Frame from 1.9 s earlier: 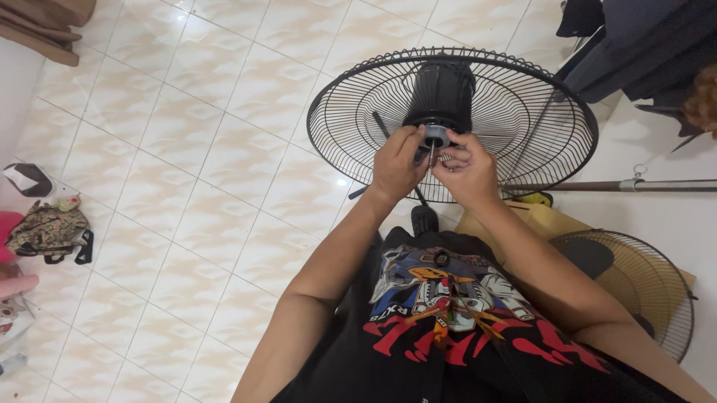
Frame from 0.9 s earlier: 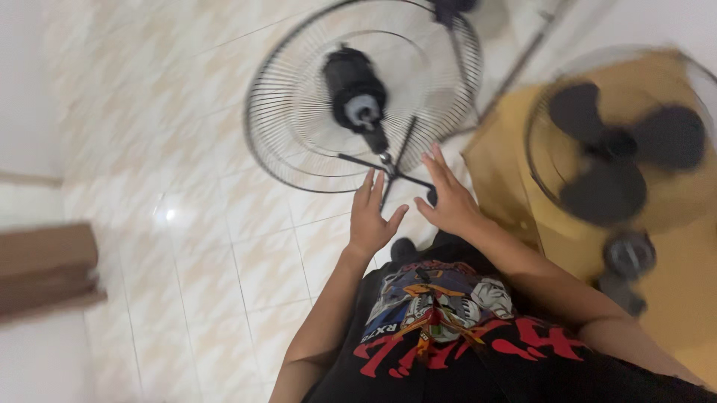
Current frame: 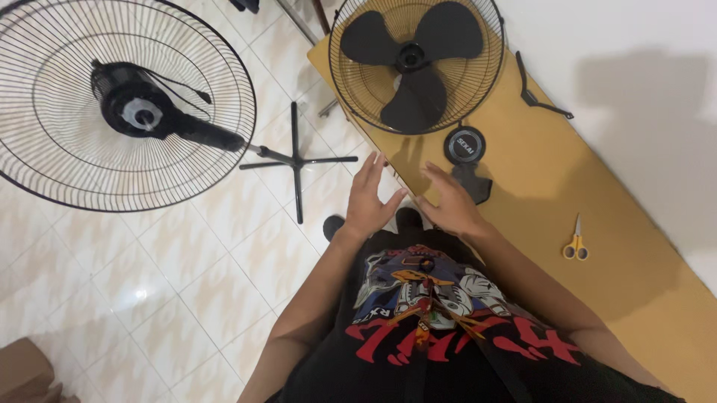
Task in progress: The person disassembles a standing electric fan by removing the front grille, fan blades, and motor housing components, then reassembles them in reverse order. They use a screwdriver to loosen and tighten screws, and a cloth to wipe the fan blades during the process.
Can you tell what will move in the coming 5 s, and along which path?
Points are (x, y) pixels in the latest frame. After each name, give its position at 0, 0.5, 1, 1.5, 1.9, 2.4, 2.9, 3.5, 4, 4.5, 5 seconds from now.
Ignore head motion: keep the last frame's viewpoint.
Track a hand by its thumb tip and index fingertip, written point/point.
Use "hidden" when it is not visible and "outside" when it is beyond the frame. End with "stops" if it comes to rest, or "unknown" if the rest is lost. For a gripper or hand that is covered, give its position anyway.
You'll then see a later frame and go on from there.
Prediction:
black three-blade fan propeller: (410, 56) (410, 56) (410, 56) (384, 45) (329, 121) (305, 155) (300, 159) (321, 169) (310, 167) (350, 151) (351, 142)
gray and yellow cloth: (472, 186) (472, 186) (472, 186) (472, 186) (472, 186) (472, 186) (451, 170) (345, 147) (393, 141) (351, 137) (387, 101)
left hand: (403, 192)/(380, 155) (385, 206)/(365, 175) (355, 216)/(329, 189) (344, 204)/(332, 184) (340, 169)/(320, 142) (296, 158)/(285, 137) (270, 164)/(276, 142) (288, 166)/(305, 145) (278, 164)/(293, 143) (334, 158)/(350, 153) (348, 160)/(343, 156)
right hand: (419, 200)/(424, 168) (443, 152)/(447, 136) (437, 110)/(441, 105) (426, 120)/(426, 112) (402, 169)/(398, 157) (421, 180)/(419, 169) (451, 175)/(452, 154) (361, 151)/(349, 131) (390, 125)/(395, 99) (358, 162)/(346, 132) (384, 110)/(394, 105)

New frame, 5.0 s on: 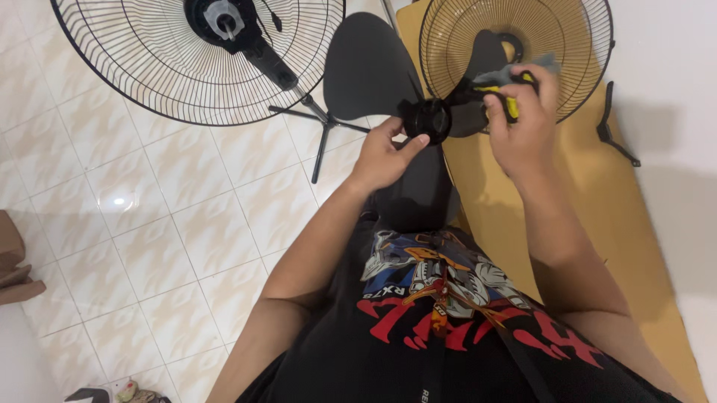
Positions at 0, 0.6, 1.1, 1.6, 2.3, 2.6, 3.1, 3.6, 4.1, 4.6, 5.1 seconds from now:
black three-blade fan propeller: (427, 121) (435, 128) (438, 137) (432, 140) (433, 142) (430, 140) (425, 137) (413, 133) (418, 126) (424, 138) (430, 142)
gray and yellow cloth: (506, 92) (486, 96) (480, 97) (463, 109) (452, 117) (443, 122) (432, 111) (472, 118) (455, 103) (460, 96) (460, 108)
left hand: (425, 140)/(417, 134) (428, 152)/(423, 143) (430, 159)/(423, 150) (427, 162)/(420, 156) (427, 168)/(425, 158) (425, 163)/(422, 154) (422, 159)/(417, 151) (404, 150)/(402, 144) (412, 147)/(399, 135) (419, 159)/(414, 151) (424, 163)/(415, 157)
right hand: (488, 100)/(502, 98) (456, 118)/(482, 103) (460, 119)/(485, 114) (454, 133)/(478, 106) (459, 137)/(466, 125) (455, 142)/(451, 128) (450, 146)/(441, 133) (512, 105)/(508, 102) (446, 121)/(445, 112) (440, 132)/(436, 120) (444, 130)/(454, 124)

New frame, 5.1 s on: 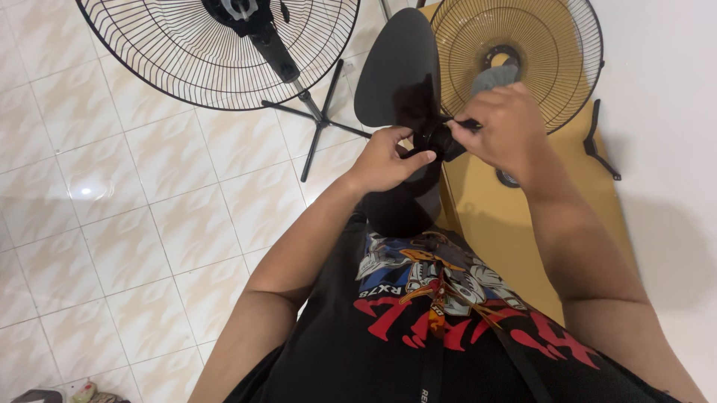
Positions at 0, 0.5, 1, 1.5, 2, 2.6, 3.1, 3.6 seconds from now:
black three-blade fan propeller: (435, 138) (427, 139) (431, 143) (425, 146) (429, 147) (406, 127) (421, 133) (436, 146)
gray and yellow cloth: (488, 92) (466, 136) (471, 120) (467, 116) (471, 119) (511, 127) (477, 127) (468, 150)
left hand: (430, 157)/(420, 151) (424, 156)/(416, 148) (430, 161)/(418, 153) (428, 164)/(419, 148) (427, 165)/(421, 144) (392, 146)/(393, 139) (415, 154)/(408, 147) (432, 156)/(421, 151)
right hand: (452, 126)/(462, 119) (452, 142)/(444, 123) (447, 137)/(449, 126) (439, 135)/(447, 129) (445, 132)/(460, 134) (519, 116)/(530, 100) (474, 121)/(476, 113) (471, 153)/(477, 145)

